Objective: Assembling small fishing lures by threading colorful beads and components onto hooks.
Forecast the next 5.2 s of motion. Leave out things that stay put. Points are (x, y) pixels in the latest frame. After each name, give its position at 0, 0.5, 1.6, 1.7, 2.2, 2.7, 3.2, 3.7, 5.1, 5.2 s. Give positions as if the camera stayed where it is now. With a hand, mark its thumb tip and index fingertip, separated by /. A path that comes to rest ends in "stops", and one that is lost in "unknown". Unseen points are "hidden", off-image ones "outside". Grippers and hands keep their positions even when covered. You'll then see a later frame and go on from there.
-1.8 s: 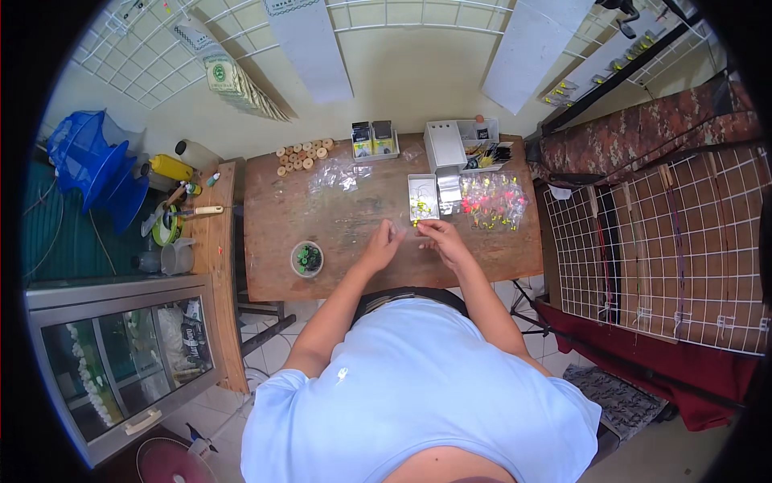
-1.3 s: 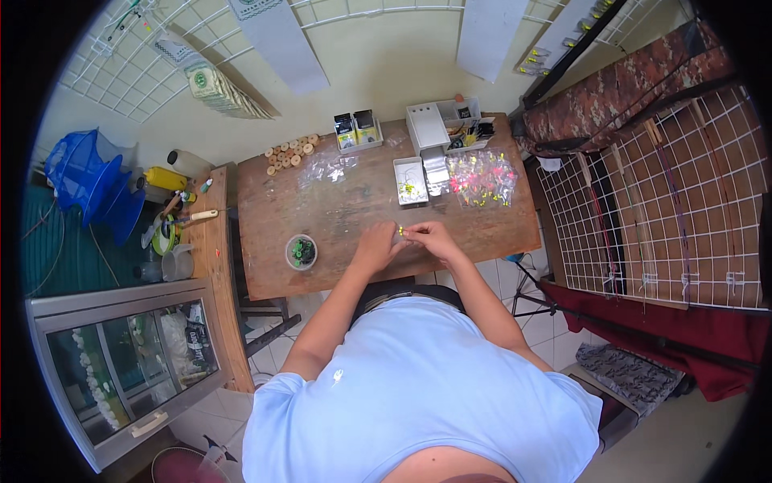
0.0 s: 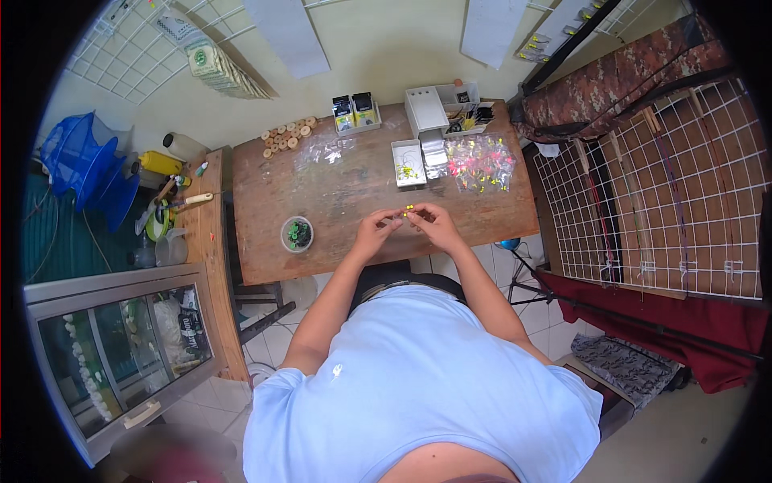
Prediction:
small clear plastic bag: (397, 222) (387, 219) (377, 201) (377, 200) (374, 197) (375, 190) (375, 189) (377, 188) (380, 233) (380, 234)
bunch of yellow beaded hooks: (409, 208) (395, 204) (386, 192) (385, 190) (383, 189) (379, 187) (376, 189) (376, 189) (381, 234) (381, 235)
left hand: (400, 224)/(400, 212) (392, 222)/(391, 215) (388, 210)/(382, 186) (387, 207)/(383, 186) (383, 204)/(382, 183) (383, 200)/(378, 181) (382, 199)/(379, 180) (380, 197)/(376, 179) (375, 224)/(375, 225) (375, 227)/(376, 228)
right hand: (410, 216)/(408, 211) (397, 211)/(396, 209) (391, 196)/(393, 197) (388, 193)/(391, 194) (391, 195)/(392, 192) (394, 172)/(392, 182) (386, 184)/(386, 189) (387, 179)/(385, 184) (390, 220)/(391, 219) (388, 225)/(390, 224)

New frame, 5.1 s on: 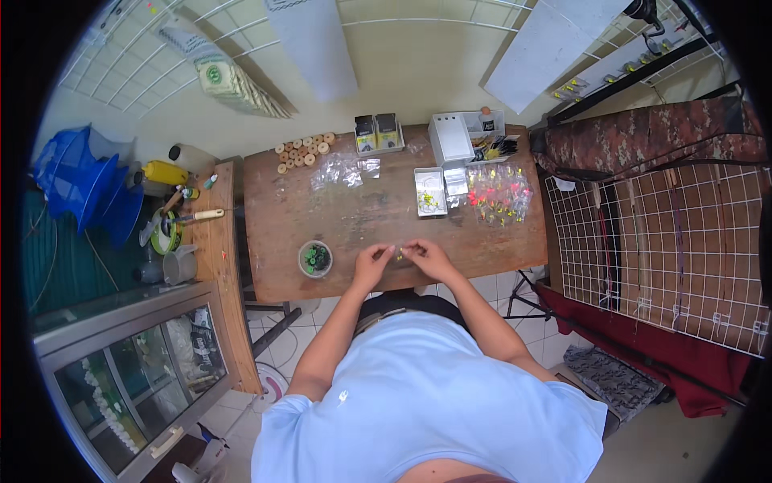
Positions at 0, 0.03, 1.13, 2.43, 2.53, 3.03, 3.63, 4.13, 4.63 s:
small clear plastic bag: (398, 256) (398, 257) (455, 241) (491, 212) (490, 211) (477, 209) hidden hidden hidden
bunch of yellow beaded hooks: (399, 257) (399, 258) (456, 239) (492, 214) (491, 212) (478, 210) hidden hidden hidden
small clear plastic bag: (415, 147) (415, 147) (415, 147) (415, 147) (415, 147) (415, 147) (415, 147) (415, 145) (402, 210)
left hand: (394, 248)/(393, 247) (394, 250)/(394, 250) (453, 239)/(450, 235) (489, 211)/(478, 207) (488, 210)/(477, 206) (466, 213)/(460, 207) (407, 208)/(402, 201) (397, 208)/(396, 201) (409, 222)/(397, 199)
right hand: (409, 244)/(409, 242) (407, 249)/(408, 247) (462, 242)/(460, 241) (496, 216)/(500, 218) (496, 216)/(500, 218) (478, 219)/(479, 220) (412, 177)/(412, 171) (400, 169)/(412, 155) (409, 209)/(410, 204)

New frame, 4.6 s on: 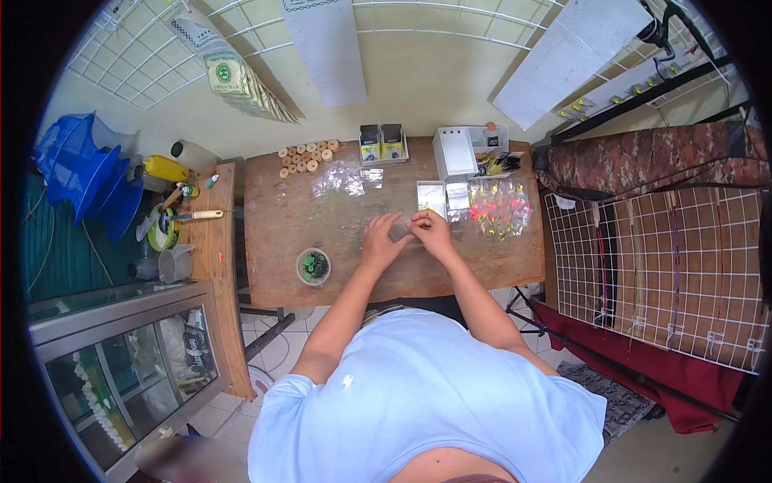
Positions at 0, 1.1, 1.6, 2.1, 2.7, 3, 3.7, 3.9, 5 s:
small clear plastic bag: (403, 225) (409, 242) (411, 245) (415, 235) (409, 238) (408, 239) (396, 235) (395, 232) (386, 238)
left hand: (409, 237)/(398, 214) (407, 237)/(406, 224) (405, 238)/(404, 236) (407, 237)/(407, 230) (405, 247)/(403, 230) (407, 249)/(408, 239) (399, 243)/(394, 231) (397, 237)/(391, 224) (387, 241)/(381, 228)
right hand: (410, 224)/(411, 219) (411, 234)/(410, 228) (413, 237)/(414, 234) (416, 237)/(414, 231) (419, 242)/(416, 238) (414, 250)/(407, 244) (429, 223)/(428, 215) (438, 214)/(439, 210) (434, 211)/(435, 211)

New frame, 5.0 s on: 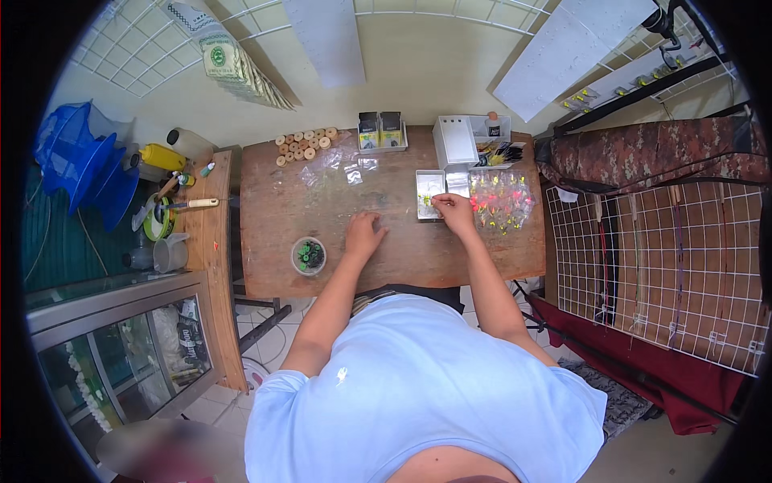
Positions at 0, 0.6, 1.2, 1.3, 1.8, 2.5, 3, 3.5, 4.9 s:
small clear plastic bag: (380, 223) (382, 221) (402, 186) stops
hook with yellow bead: (427, 199) (428, 197) (428, 201) (426, 201) (429, 204) (420, 215) (411, 214) (381, 222) (372, 230)
left hand: (384, 231)/(378, 218) (386, 235)/(382, 217) (390, 231)/(385, 217) (391, 234)/(386, 220) (407, 226)/(406, 207) (415, 219)/(417, 216) (401, 215)/(402, 215) (389, 221)/(386, 219) (374, 233)/(368, 231)
right hand: (432, 201)/(433, 201) (434, 199)/(433, 198) (431, 205)/(431, 204) (431, 207)/(432, 206) (432, 209)/(433, 207) (427, 215)/(425, 212) (424, 215)/(423, 213) (432, 208)/(433, 207) (388, 221)/(389, 219)

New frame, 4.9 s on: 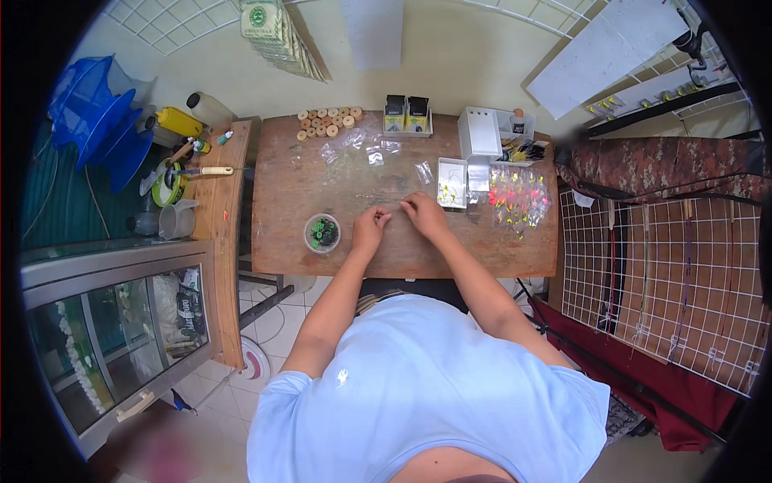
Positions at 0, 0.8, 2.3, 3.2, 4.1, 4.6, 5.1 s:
hook with yellow bead: (388, 214) (400, 208) (417, 209) (398, 207) (380, 225) (399, 210) (409, 196)
hook with yellow bead: (430, 207) (430, 207) hidden hidden (411, 213) (422, 211) (430, 207)
left hand: (390, 217)/(385, 214) (393, 204)/(392, 202) (417, 214)/(415, 210) (389, 210)/(385, 206) (381, 225)/(376, 223) (399, 212)/(395, 210) (410, 196)/(405, 194)
right hand: (406, 206)/(407, 204) (429, 212)/(434, 217) (423, 210)/(419, 212) (407, 228)/(407, 228) (404, 215)/(408, 212) (422, 209)/(425, 205) (452, 189)/(454, 182)

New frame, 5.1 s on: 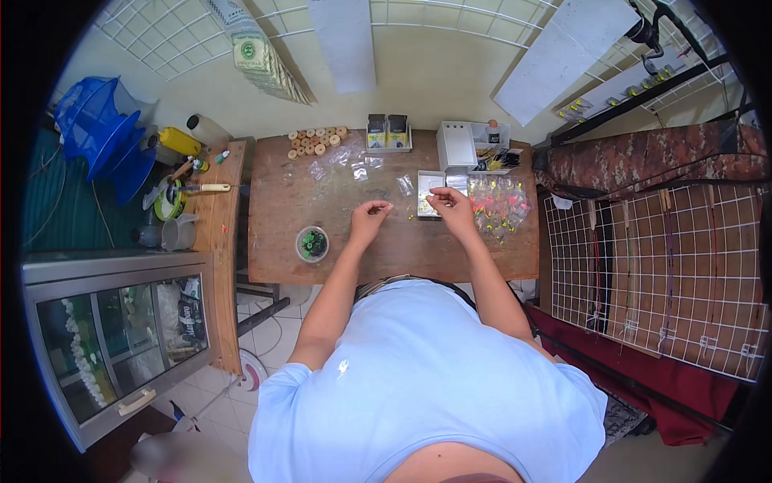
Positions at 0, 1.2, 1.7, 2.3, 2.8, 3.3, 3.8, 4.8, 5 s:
hook with yellow bead: (428, 198) (421, 206) (410, 210) (405, 206) (403, 210) (401, 212) (385, 200) (397, 207) (399, 208)
right hand: (430, 199)/(431, 193) (422, 209)/(419, 205) (412, 211)/(407, 204) (405, 207)/(405, 203) (406, 210)/(401, 209) (402, 215)/(404, 211) (424, 218)/(421, 204) (398, 214)/(402, 207) (401, 213)/(403, 207)

